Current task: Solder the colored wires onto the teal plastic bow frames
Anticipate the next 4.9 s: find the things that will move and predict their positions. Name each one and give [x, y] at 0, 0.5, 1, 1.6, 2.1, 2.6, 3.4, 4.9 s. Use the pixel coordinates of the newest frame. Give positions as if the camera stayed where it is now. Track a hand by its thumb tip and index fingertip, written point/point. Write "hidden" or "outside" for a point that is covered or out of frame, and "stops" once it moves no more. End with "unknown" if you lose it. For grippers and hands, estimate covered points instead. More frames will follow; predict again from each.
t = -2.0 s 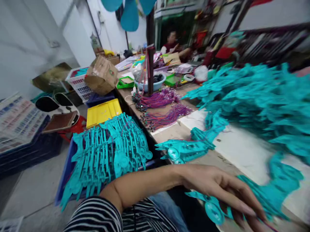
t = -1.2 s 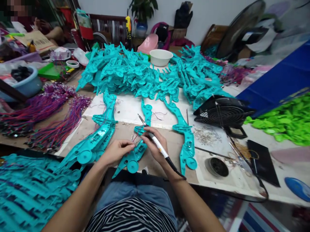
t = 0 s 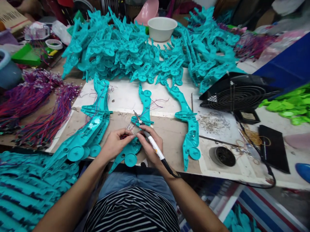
white soldering iron: [154, 144] [178, 180] [173, 183] [172, 187] [170, 186] [162, 152] [158, 143] [184, 169]
right hand: [140, 135]/[140, 127] [154, 160]/[147, 158] [152, 162]/[145, 159] [151, 165]/[144, 161] [151, 165]/[145, 162] [146, 142]/[144, 132] [144, 133]/[144, 125] [162, 150]/[157, 150]

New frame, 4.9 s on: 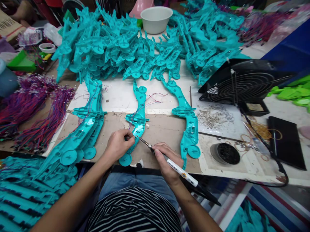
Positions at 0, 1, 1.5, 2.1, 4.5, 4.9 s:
white soldering iron: [178, 169] [182, 169] [209, 149] [181, 146] [163, 135] [164, 137]
teal plastic bow frame: [139, 126] [138, 125] [138, 126] [125, 123] [121, 124] [121, 124]
teal plastic bow frame: [189, 120] [189, 120] [187, 119] [176, 124] [165, 124] [164, 124]
left hand: [133, 138]/[133, 139] [132, 138]/[133, 140] [131, 138]/[132, 140] [121, 139]/[120, 133] outside outside
right hand: [155, 149]/[150, 150] [163, 150]/[157, 147] [191, 130]/[192, 122] [169, 135]/[170, 124] [152, 131]/[155, 119] [153, 130]/[154, 120]

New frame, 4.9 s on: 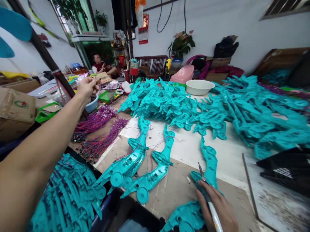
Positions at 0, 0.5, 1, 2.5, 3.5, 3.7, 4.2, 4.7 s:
white soldering iron: [213, 209] [213, 215] [214, 218] [231, 223] outside outside outside hidden
teal plastic bow frame: [206, 189] [206, 190] [207, 192] [211, 200] [227, 213] [231, 216] [230, 215] [229, 213]
left hand: [98, 83]/[98, 84] [104, 89]/[105, 90] [102, 81]/[103, 83] [201, 208]/[194, 207] unknown
right hand: [197, 192]/[199, 179] [197, 193]/[197, 180] [198, 192]/[196, 180] [203, 197]/[203, 187] outside outside outside outside

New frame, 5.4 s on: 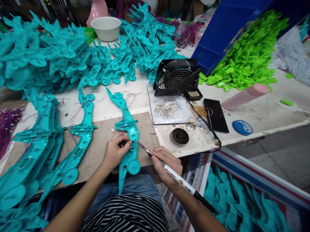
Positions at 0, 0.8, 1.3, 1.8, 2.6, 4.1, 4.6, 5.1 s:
white soldering iron: [174, 175] [173, 177] [174, 179] [177, 171] [154, 148] [177, 175] [179, 175] [197, 177]
right hand: [153, 156]/[148, 154] [152, 158]/[146, 156] [153, 159]/[146, 156] [157, 153]/[153, 145] [141, 137]/[137, 129] [154, 154]/[148, 155] [159, 154]/[154, 152] [181, 156]/[177, 145]

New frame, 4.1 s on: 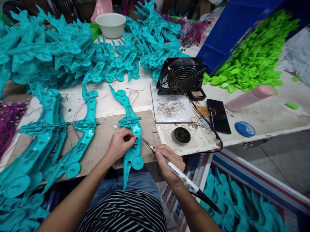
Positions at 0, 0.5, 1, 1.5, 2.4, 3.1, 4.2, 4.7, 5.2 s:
white soldering iron: [178, 172] [180, 172] [198, 175] [184, 154] [196, 156] [176, 173] [157, 147] [167, 172] [175, 185]
round dark flux tin: [181, 135] [181, 135] [181, 135] [173, 139] [185, 137] stops
left hand: [134, 137]/[134, 139] [134, 137]/[134, 139] [134, 137]/[133, 139] [138, 138]/[137, 141] [135, 137]/[134, 139] [135, 137]/[134, 139] [132, 137]/[132, 130] [130, 145]/[132, 147] [130, 144]/[131, 147]
right hand: [156, 151]/[150, 152] [161, 151]/[156, 149] [183, 154]/[179, 143] [165, 144]/[182, 132] [184, 145]/[192, 133] [156, 153]/[151, 154] [141, 134]/[139, 125] [150, 154]/[144, 143] [154, 162]/[147, 161]

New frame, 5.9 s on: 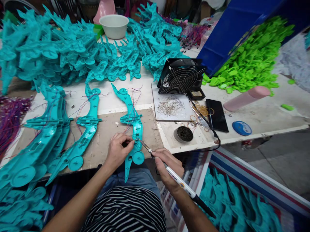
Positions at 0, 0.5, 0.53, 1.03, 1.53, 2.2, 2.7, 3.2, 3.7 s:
white soldering iron: [176, 177] [172, 163] [172, 164] [173, 159] [152, 163] [141, 161] [91, 137] [74, 133] outside
teal plastic bow frame: [135, 125] [136, 125] [136, 126] [125, 125] [87, 130] [70, 136] hidden hidden hidden
stack of teal bow frames: [50, 131] [50, 131] [50, 131] [50, 131] [50, 131] [50, 131] [44, 131] [53, 123] hidden
left hand: [132, 140]/[133, 144] [131, 139]/[130, 136] [132, 137]/[128, 131] [127, 141]/[123, 127] [85, 150]/[82, 138] [65, 164]/[61, 143] [35, 136]/[33, 134] unknown
right hand: [157, 157]/[150, 155] [159, 147]/[156, 140] [159, 146]/[157, 139] [159, 140]/[156, 133] [137, 146]/[133, 139] [124, 145]/[120, 137] [72, 134]/[87, 120] [55, 130]/[67, 116] unknown

